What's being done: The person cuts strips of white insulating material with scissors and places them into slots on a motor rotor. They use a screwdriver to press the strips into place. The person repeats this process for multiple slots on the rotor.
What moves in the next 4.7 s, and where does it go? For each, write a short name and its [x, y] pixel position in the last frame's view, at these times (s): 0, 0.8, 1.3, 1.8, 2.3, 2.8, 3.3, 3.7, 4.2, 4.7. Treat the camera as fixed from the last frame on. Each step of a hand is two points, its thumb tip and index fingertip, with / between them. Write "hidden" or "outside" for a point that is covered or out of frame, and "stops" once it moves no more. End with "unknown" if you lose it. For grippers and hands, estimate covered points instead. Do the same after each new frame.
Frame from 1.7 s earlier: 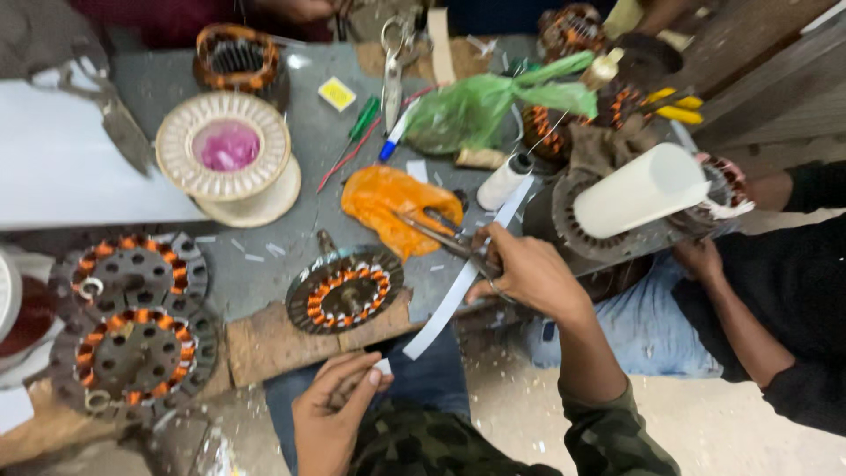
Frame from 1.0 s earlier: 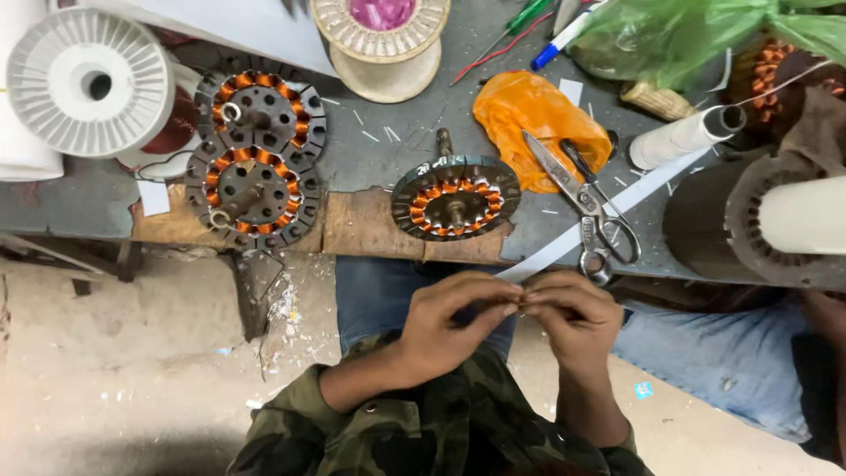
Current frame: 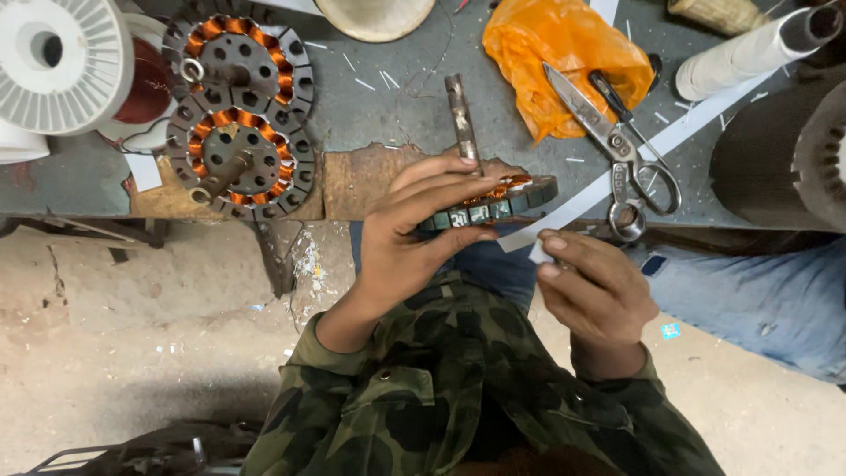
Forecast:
copper-wound rotor with green rim and white lettering: [486, 204] [485, 217] [494, 211] [496, 213] [495, 216] [490, 213] [487, 208] [486, 203] [488, 202] [492, 238]
small white insulation piece: [542, 251] [511, 241] [522, 237] [519, 233] [515, 236] hidden hidden hidden hidden hidden
left hand: [486, 236]/[484, 178] [490, 253]/[491, 201] [493, 241]/[503, 195] [498, 235]/[505, 196] [495, 242]/[505, 196] [498, 240]/[502, 196] [493, 234]/[503, 187] [496, 227]/[505, 180] [491, 234]/[501, 183] [488, 266]/[483, 207]
right hand: [538, 253]/[552, 259] [520, 242]/[525, 241] [523, 240]/[524, 242] [518, 250]/[517, 232] [527, 251]/[513, 236] [530, 260]/[519, 228] [534, 264]/[524, 220] [532, 251]/[523, 209] [528, 225]/[536, 206] [506, 242]/[526, 225]

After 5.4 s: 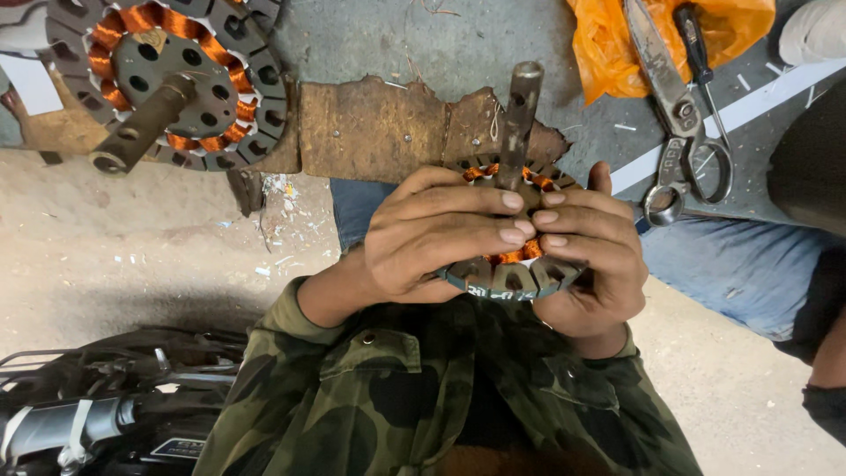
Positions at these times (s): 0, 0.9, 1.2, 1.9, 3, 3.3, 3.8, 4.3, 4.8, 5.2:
copper-wound rotor with green rim and white lettering: [510, 230] [524, 212] [522, 216] [510, 229] [508, 178] [502, 127] [509, 126] stops
large steel scissors: [679, 114] [679, 114] [679, 114] [679, 114] [679, 114] [679, 114] [675, 121] [698, 130] [579, 258] [540, 247]
left hand: [490, 286]/[511, 233] [528, 253]/[546, 193] [526, 247]/[545, 190] [499, 263]/[524, 231] [515, 206]/[522, 156] [500, 127]/[494, 73] [437, 216]/[416, 216] [519, 227]/[506, 209] [529, 216]/[529, 190] [531, 214]/[528, 181]
right hand: [520, 245]/[555, 239] [519, 234]/[563, 223] [552, 226]/[599, 215] [536, 235]/[577, 245] [538, 173]/[549, 191] [548, 146]/[561, 124] [685, 214]/[706, 178] [697, 215]/[732, 165] [538, 293]/[570, 247] [521, 317]/[526, 227]

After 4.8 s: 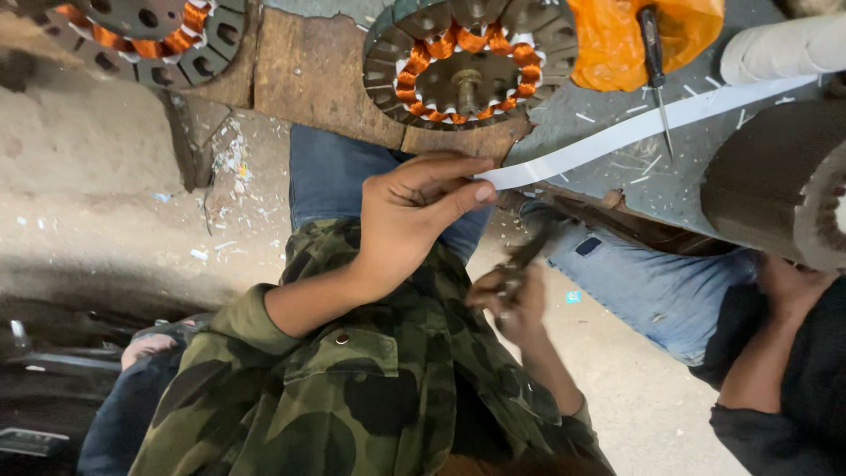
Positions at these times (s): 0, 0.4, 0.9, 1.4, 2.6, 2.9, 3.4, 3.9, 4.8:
copper-wound rotor with green rim and white lettering: [469, 59] [469, 59] [469, 59] [469, 59] [469, 59] [469, 59] [469, 59] [456, 44] [463, 136]
large steel scissors: [524, 258] [488, 240] [489, 230] [488, 226] [586, 220] [624, 107] [617, 90] stops
small white insulation piece: hidden hidden hidden hidden [449, 180] [461, 203] [497, 217] [557, 189] [494, 180]
left hand: [478, 190]/[480, 163] [479, 185]/[480, 151] [480, 183]/[482, 150] [471, 179]/[471, 135] [453, 186]/[461, 154] [450, 203]/[464, 184] [484, 222]/[497, 191] [465, 75]/outside [457, 184]/[475, 112]
right hand: [481, 288]/[516, 245] [461, 306]/[476, 219] [457, 278]/[479, 209] [446, 283]/[478, 206] [516, 266]/[561, 206] [572, 175]/[656, 95] [507, 225]/[525, 201] [564, 192]/[583, 181] [500, 180]/[503, 191]

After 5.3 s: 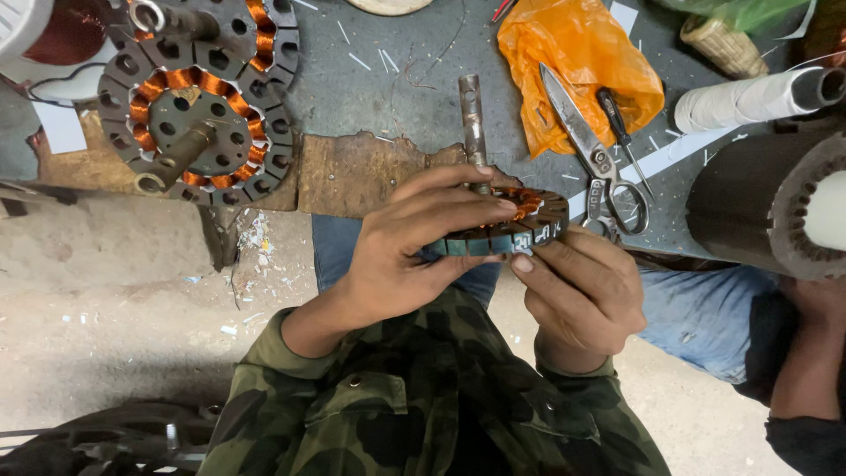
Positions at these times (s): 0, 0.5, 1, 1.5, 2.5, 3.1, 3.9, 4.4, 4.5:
copper-wound rotor with green rim and white lettering: [492, 222] [494, 221] [493, 225] [491, 232] [484, 253] [486, 243] [470, 218] [481, 216] [481, 214]
left hand: [490, 257]/[505, 207] [492, 253]/[504, 201] [483, 259]/[500, 206] [480, 261]/[498, 214] [473, 298]/[483, 240] [489, 290]/[490, 235] [479, 245]/[476, 195] [477, 239]/[480, 191] [473, 237]/[477, 188]
right hand: [519, 249]/[524, 256] [519, 252]/[519, 251] [519, 251]/[513, 250] [535, 274]/[519, 252] [499, 253]/[519, 246] [509, 268]/[543, 252] [597, 222]/[602, 218] [640, 156]/[654, 151] [653, 155]/[665, 152]

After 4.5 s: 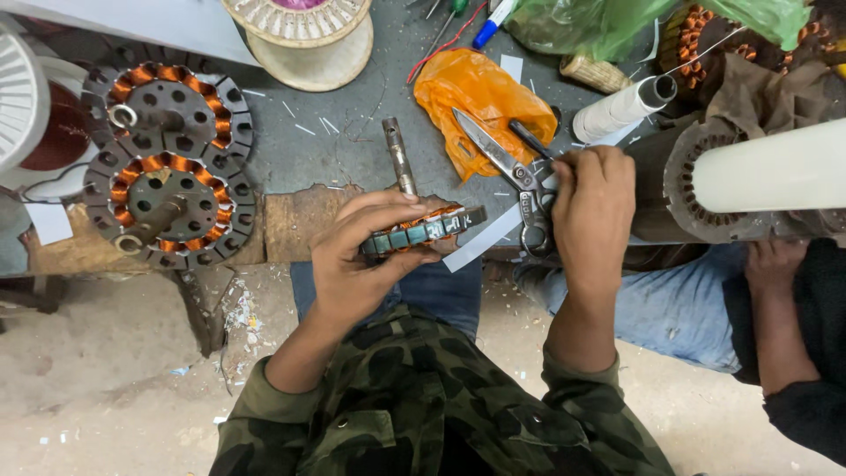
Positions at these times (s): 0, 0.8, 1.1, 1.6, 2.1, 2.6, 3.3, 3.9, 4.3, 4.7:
copper-wound rotor with green rim and white lettering: [422, 230] [426, 218] [444, 240] [436, 228] [438, 232] [437, 231] [425, 217] [426, 226] [425, 230] [419, 223]
black-handled screwdriver: [542, 152] [510, 247] [638, 264] [611, 245] [576, 230] [562, 231] [538, 257] [579, 248] [551, 281] [481, 332]
left hand: [424, 254]/[415, 210] [474, 308]/[390, 227] [454, 268]/[433, 197] [444, 258]/[432, 198] [449, 256]/[431, 213] [453, 255]/[436, 210] [439, 240]/[435, 192] [439, 250]/[438, 207] [438, 255]/[437, 210] [429, 243]/[427, 202]
right hand: [563, 163]/[571, 159] [509, 259]/[512, 252] [589, 255]/[596, 255] [545, 236]/[618, 219] [510, 230]/[587, 212] [505, 224]/[573, 208] [466, 230]/[523, 238] [527, 228]/[577, 232] [485, 260]/[532, 258] [459, 277]/[477, 285]

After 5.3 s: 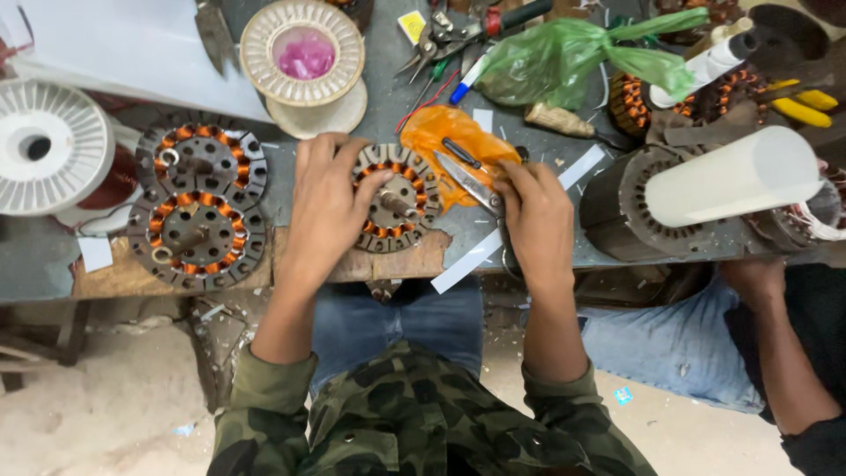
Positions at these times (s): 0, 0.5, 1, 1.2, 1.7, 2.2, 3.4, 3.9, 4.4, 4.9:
large steel scissors: [489, 198] [504, 205] [514, 204] [534, 216] [493, 333] [468, 300] [463, 294] [471, 291] [555, 214] [536, 184]
long white insulating strip: [509, 231] [509, 231] [529, 212] [530, 213] [528, 196] [523, 204] [510, 203] [511, 202] [517, 197] [517, 197]
left hand: [389, 175]/[367, 141] [392, 274]/[387, 268] [440, 293]/[427, 283] [441, 292]/[433, 272] [444, 275]/[438, 252] [447, 266]/[439, 238] [441, 262]/[431, 225] [442, 264]/[431, 228] [430, 292]/[435, 274] [429, 294]/[430, 271]
right hand: [503, 185]/[508, 165] [526, 259]/[520, 228] [536, 255]/[532, 210] [555, 273]/[556, 229] [474, 378]/[487, 330] [467, 367]/[460, 295] [460, 359]/[460, 285] [450, 341]/[463, 284] [518, 249]/[575, 197] [510, 259]/[519, 226]

